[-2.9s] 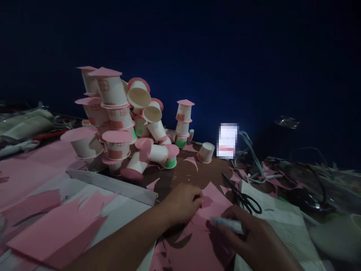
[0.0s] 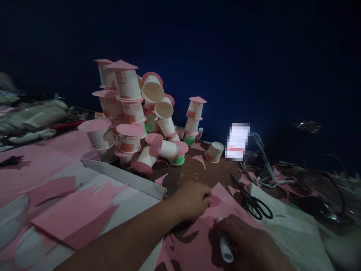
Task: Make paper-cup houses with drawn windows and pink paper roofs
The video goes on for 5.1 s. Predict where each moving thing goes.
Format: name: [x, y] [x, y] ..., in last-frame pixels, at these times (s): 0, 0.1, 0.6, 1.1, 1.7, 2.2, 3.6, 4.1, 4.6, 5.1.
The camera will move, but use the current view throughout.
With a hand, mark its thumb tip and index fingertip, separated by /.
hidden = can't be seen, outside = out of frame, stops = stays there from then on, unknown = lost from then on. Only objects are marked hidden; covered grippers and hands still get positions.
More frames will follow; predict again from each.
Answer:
glue stick: [224, 241] [224, 248] [235, 218] [225, 210] [227, 221] [233, 211] [254, 206] [260, 197] [267, 190] [280, 187]
pink paper roof circle: [211, 212] [211, 212] [211, 212] [210, 211] [210, 211] [211, 212] [212, 214] [211, 215] [215, 212] [237, 199]
left hand: [209, 199]/[212, 205] [209, 198]/[211, 205] [209, 199]/[211, 206] [209, 199]/[211, 204] [210, 198]/[211, 205] [209, 200]/[211, 205] [211, 201]/[210, 207] [212, 200]/[210, 207] [215, 196]/[213, 205] [234, 208]/[241, 203]
right hand: [236, 248]/[223, 242] [236, 249]/[223, 248] [229, 222]/[226, 216] [219, 212]/[222, 219] [220, 224]/[225, 234] [226, 211]/[224, 213] [261, 198]/[260, 209] [260, 189]/[259, 204] [279, 197]/[282, 194] [246, 196]/[246, 220]

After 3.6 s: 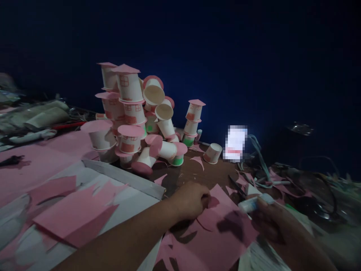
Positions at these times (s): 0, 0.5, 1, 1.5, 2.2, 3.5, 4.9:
glue stick: [249, 205] [255, 197] [262, 191] [265, 187] stops
pink paper roof circle: [209, 214] [209, 214] [213, 211] [233, 198] [232, 193] [238, 194] [233, 194]
left hand: [208, 201]/[208, 207] [210, 200]/[208, 207] [213, 196]/[210, 205] [230, 207]/[237, 202] [214, 182]/[205, 172] [216, 201]/[225, 188] [227, 194]/[223, 199]
right hand: [256, 197]/[255, 208] [256, 189]/[255, 204] [274, 197]/[276, 194] [242, 195]/[242, 219] [246, 197]/[249, 211] [253, 199]/[258, 213] [246, 198]/[248, 212]

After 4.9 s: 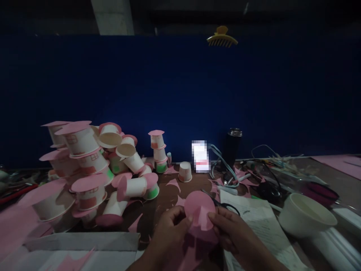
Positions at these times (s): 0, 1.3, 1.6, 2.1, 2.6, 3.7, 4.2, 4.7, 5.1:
pink paper roof circle: [199, 210] [199, 210] [199, 210] [199, 211] [198, 211] [203, 215] stops
left hand: [193, 214]/[193, 220] [196, 217]/[190, 231] [200, 222]/[195, 227] [199, 222]/[197, 223] [199, 221]/[198, 218] [207, 233]/[203, 223] [204, 230]/[205, 228] [203, 228]/[202, 228] [202, 228]/[202, 225]
right hand: [207, 211]/[215, 222] [205, 215]/[212, 226] [204, 215]/[210, 225] [203, 215]/[208, 224] [202, 217]/[199, 214] [201, 217]/[199, 214] [199, 219]/[197, 218] [198, 219]/[198, 224] [198, 220]/[197, 220]

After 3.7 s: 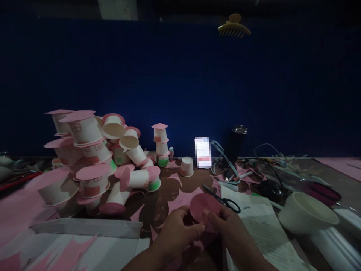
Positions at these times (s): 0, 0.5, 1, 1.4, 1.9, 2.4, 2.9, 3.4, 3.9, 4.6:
pink paper roof circle: [205, 209] [204, 210] [204, 209] [204, 210] [205, 210] [196, 216] [201, 213] [198, 222] [198, 218] [172, 185]
left hand: [209, 225]/[204, 216] [206, 222]/[206, 220] [205, 220]/[203, 221] [203, 220]/[204, 217] [204, 222]/[204, 219] [184, 207]/[189, 204] [182, 191]/[185, 195] [199, 219]/[202, 218] [193, 211]/[182, 218] [170, 188]/[168, 189]
right hand: [203, 210]/[200, 207] [201, 212]/[199, 210] [200, 212]/[200, 216] [200, 213]/[198, 213] [203, 211]/[201, 211] [216, 195]/[209, 205] [207, 212]/[204, 203] [204, 225]/[198, 208] [206, 214]/[202, 203] [213, 200]/[212, 198]

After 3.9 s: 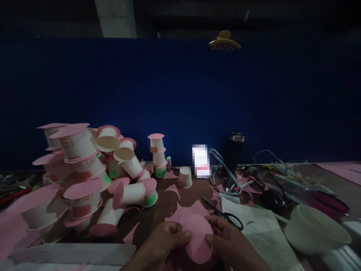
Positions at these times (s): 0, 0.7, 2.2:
pink paper roof circle: [197, 238] [170, 199] [176, 210]
left hand: [191, 232]/[179, 239] [167, 203]/[165, 203] [189, 181]/[177, 172]
right hand: [205, 234]/[201, 220] [212, 217]/[211, 213] [233, 178]/[230, 175]

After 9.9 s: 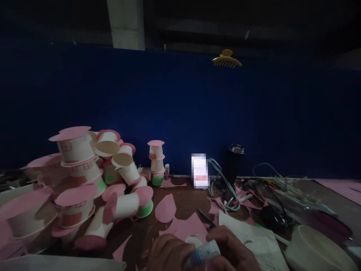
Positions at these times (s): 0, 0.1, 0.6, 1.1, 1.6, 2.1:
glue stick: hidden hidden [221, 233] [218, 237] [216, 240] [214, 245]

